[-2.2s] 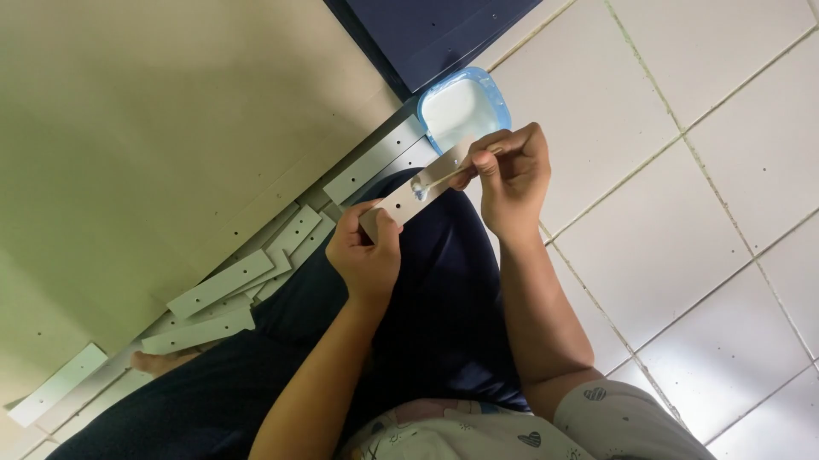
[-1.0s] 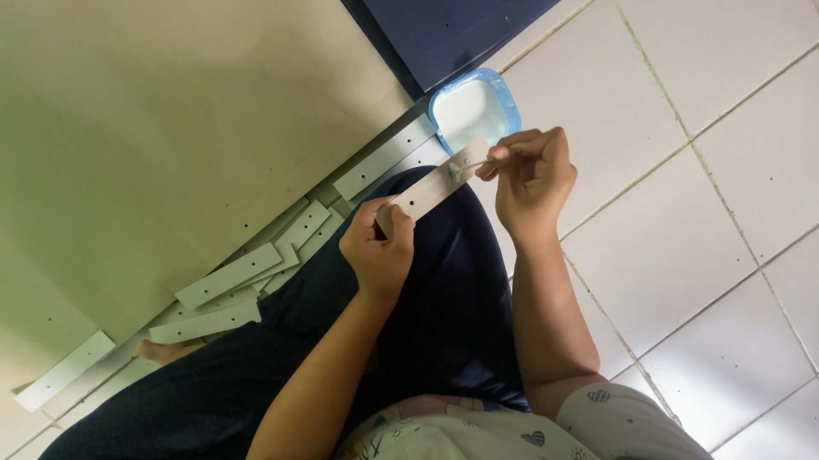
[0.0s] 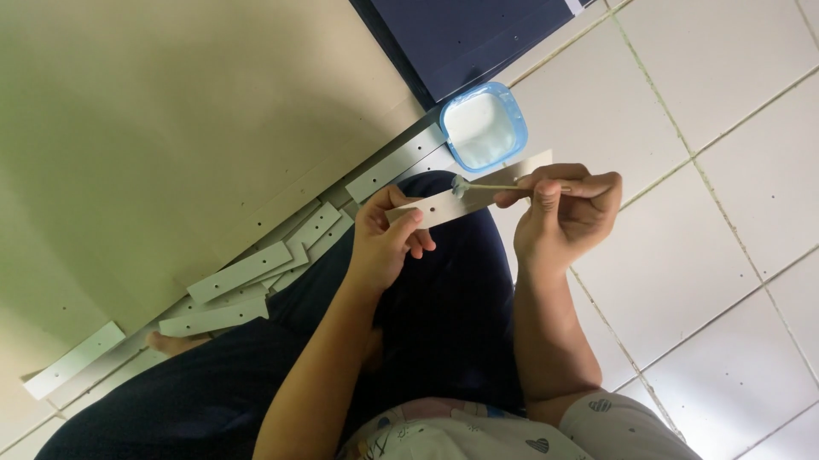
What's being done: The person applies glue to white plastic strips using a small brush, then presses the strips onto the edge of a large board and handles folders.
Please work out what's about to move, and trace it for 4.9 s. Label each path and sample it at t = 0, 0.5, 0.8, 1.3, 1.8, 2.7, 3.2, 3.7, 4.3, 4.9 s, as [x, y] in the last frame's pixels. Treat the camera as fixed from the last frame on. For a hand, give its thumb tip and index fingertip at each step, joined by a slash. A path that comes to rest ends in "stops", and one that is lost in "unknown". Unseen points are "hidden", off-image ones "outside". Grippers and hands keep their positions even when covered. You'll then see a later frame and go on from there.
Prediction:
thin glue brush: [512, 188] [517, 199] [510, 203] [487, 211] [502, 205] [471, 232] [485, 228] [490, 223] [465, 242] [532, 203]
left hand: [419, 214]/[412, 219] [432, 211]/[445, 192] [428, 213]/[444, 195] [428, 211]/[444, 197] [432, 214]/[448, 197] [427, 214]/[443, 194] stops
right hand: [551, 185]/[563, 192] [557, 194]/[571, 205] [539, 195]/[557, 203] [485, 205]/[510, 220] [513, 197]/[535, 205] [473, 227]/[496, 244] [497, 232]/[513, 236] [465, 256]/[494, 269] [445, 280]/[476, 284] [550, 207]/[577, 221]

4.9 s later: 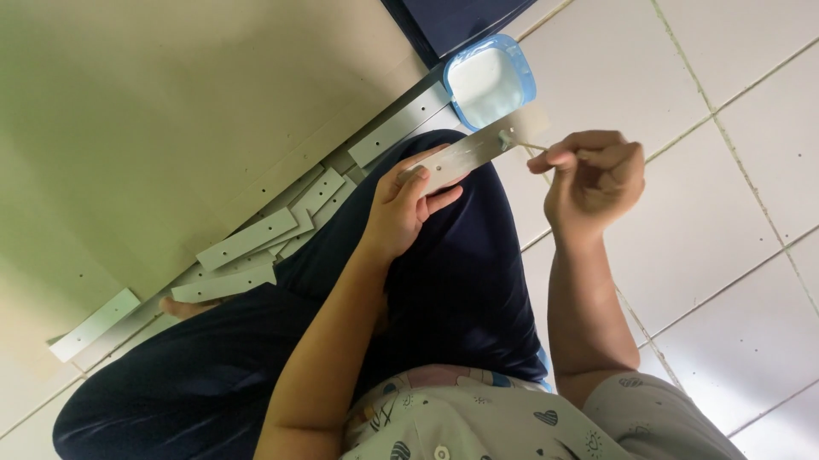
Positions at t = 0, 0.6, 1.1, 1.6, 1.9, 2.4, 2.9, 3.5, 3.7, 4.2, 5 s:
white strip with two holes: [472, 151] [474, 151] [467, 153] [469, 154] [468, 153] [467, 153] [470, 161] [460, 181] stops
thin glue brush: [537, 149] [534, 138] [523, 133] [525, 133] [496, 150] [512, 154] [516, 155] [493, 166] [524, 153] [523, 157] [515, 170]
left hand: [427, 169]/[442, 150] [428, 170]/[444, 150] [428, 171]/[446, 152] [431, 171]/[445, 151] [430, 170]/[444, 151] [428, 165]/[443, 148] [430, 175]/[441, 157] [424, 195]/[437, 179] stops
right hand: [556, 152]/[586, 168] [537, 127]/[562, 157] [516, 120]/[545, 138] [536, 115]/[558, 135] [515, 131]/[536, 144] [536, 127]/[552, 150] [541, 129]/[556, 149] [512, 139]/[529, 157] [547, 127]/[562, 147] [529, 133]/[546, 159] [525, 146]/[545, 167]

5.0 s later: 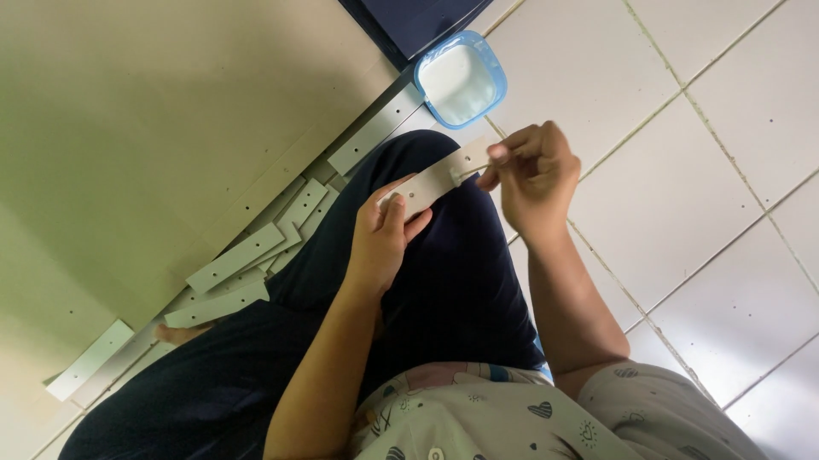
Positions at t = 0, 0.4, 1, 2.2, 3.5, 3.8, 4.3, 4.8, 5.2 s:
white strip with two holes: [439, 178] [437, 177] [436, 174] [435, 122] [432, 108] [309, 140] [126, 208] [247, 187] [241, 186]
thin glue brush: [488, 166] [499, 148] [501, 136] [475, 87] hidden hidden [496, 95] stops
left hand: [403, 197]/[414, 181] [402, 196]/[413, 178] [399, 196]/[409, 177] [391, 145]/[403, 123] [373, 123]/[388, 103] [207, 155]/[213, 128] [66, 267]/[74, 246] [215, 216]/[212, 212] [209, 219]/[203, 216]
right hand: [495, 142]/[516, 161] [506, 121]/[527, 146] [516, 103]/[534, 126] [504, 80]/[519, 91] [529, 87]/[511, 69] [396, 93]/[395, 93] [182, 163]/[173, 149] [284, 162]/[276, 147] [272, 153]/[268, 139]

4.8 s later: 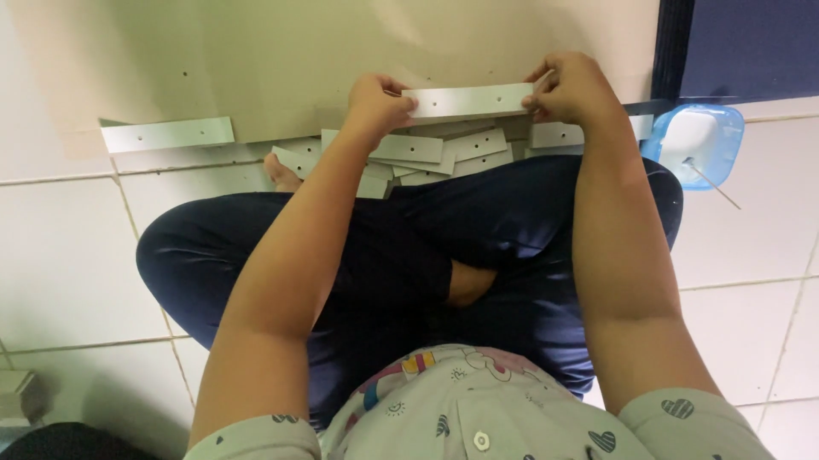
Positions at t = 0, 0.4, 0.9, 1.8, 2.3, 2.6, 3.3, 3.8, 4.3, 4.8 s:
white strip with two holes: [468, 101] [463, 95] [460, 88] [449, 85] [450, 82] [449, 79] [461, 75] [467, 71] [460, 98] [463, 110]
large beige board sheet: [352, 54] [352, 54] [352, 54] [352, 54] [352, 54] [344, 20] [345, 20] [348, 29] [339, 44] [339, 42]
left hand: [416, 103]/[412, 97] [402, 99]/[400, 92] [399, 98]/[398, 89] [396, 93]/[394, 85] [395, 85]/[391, 77] [392, 84]/[388, 76] [396, 82]/[393, 73] [399, 80]/[396, 71] [407, 97]/[403, 88] [417, 115]/[407, 107]
right hand: [527, 108]/[526, 88] [524, 91]/[528, 76] [542, 128]/[499, 104] [498, 126]/[503, 107] [507, 116]/[517, 114] [504, 113]/[511, 109] [514, 89]/[513, 91] [511, 99]/[522, 102] [518, 126]/[511, 124] [511, 116]/[517, 125]

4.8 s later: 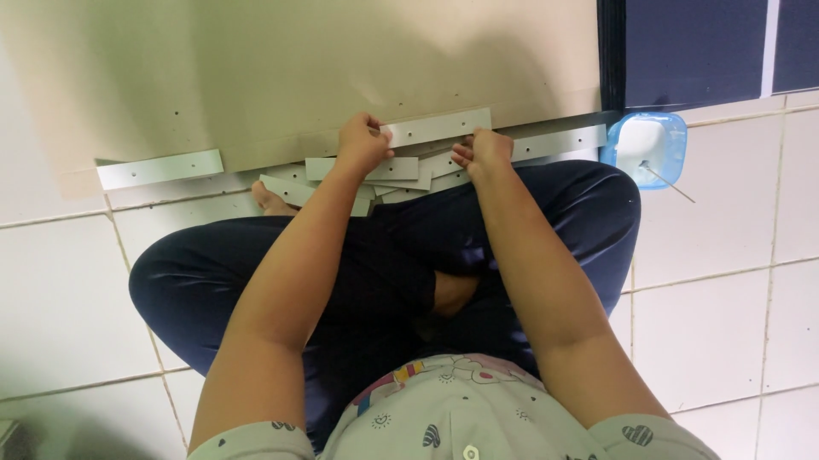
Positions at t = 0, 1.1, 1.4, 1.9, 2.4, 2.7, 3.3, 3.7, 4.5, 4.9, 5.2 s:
large beige board sheet: [312, 69] [316, 73] [320, 73] [323, 77] [323, 79] [324, 81] stops
left hand: [391, 134]/[382, 129] [427, 143]/[417, 154] [406, 134]/[391, 152] [400, 134]/[392, 146] [399, 134]/[394, 143] [400, 135]/[396, 143] [404, 135]/[400, 142] [394, 133]/[391, 146] [393, 145]/[350, 143] [370, 142]/[362, 122] [374, 140]/[372, 125]
right hand: [478, 131]/[485, 139] [476, 120]/[480, 134] [476, 122]/[476, 135] [472, 122]/[468, 135] [475, 122]/[473, 135] [476, 121]/[472, 135] [480, 121]/[475, 134] [481, 119]/[479, 134] [480, 136]/[477, 141] [500, 117]/[500, 115] [502, 114]/[504, 112]

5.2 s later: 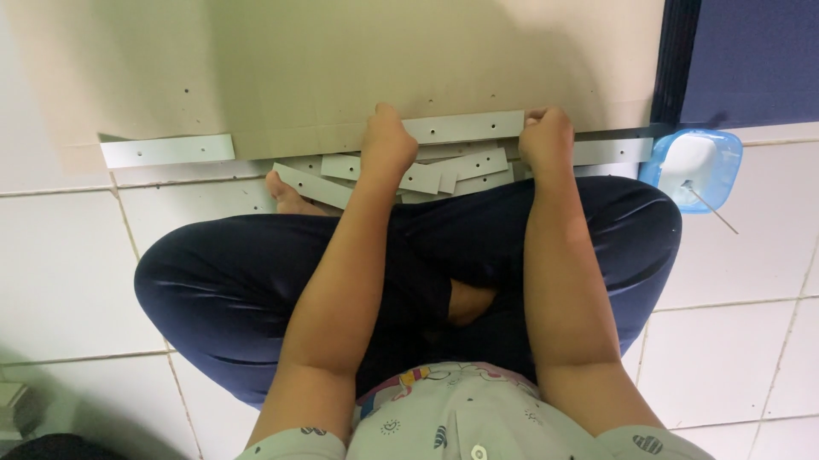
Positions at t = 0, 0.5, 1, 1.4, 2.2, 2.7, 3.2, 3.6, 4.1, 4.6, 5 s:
white strip with two holes: [462, 128] [465, 126] [476, 109] [459, 129] [467, 126] [464, 130] [464, 132] [465, 130] [470, 107] [492, 132] [474, 107]
left hand: [394, 141]/[392, 123] [409, 133]/[399, 122] [437, 121]/[434, 91] [463, 93]/[460, 98] [405, 137]/[409, 139] [405, 145]/[407, 144] [406, 147]/[410, 149] [403, 147]/[405, 142] [402, 129]/[404, 128] [488, 117]/[488, 93] [455, 95]/[456, 89]
right hand: [536, 121]/[537, 118] [527, 117]/[530, 114] [533, 77]/[521, 81] [486, 79]/[484, 54] [522, 123]/[529, 121] [522, 129]/[529, 126] [521, 130]/[527, 127] [522, 124]/[528, 123] [540, 102]/[533, 99] [517, 82]/[511, 96] [528, 86]/[533, 71]

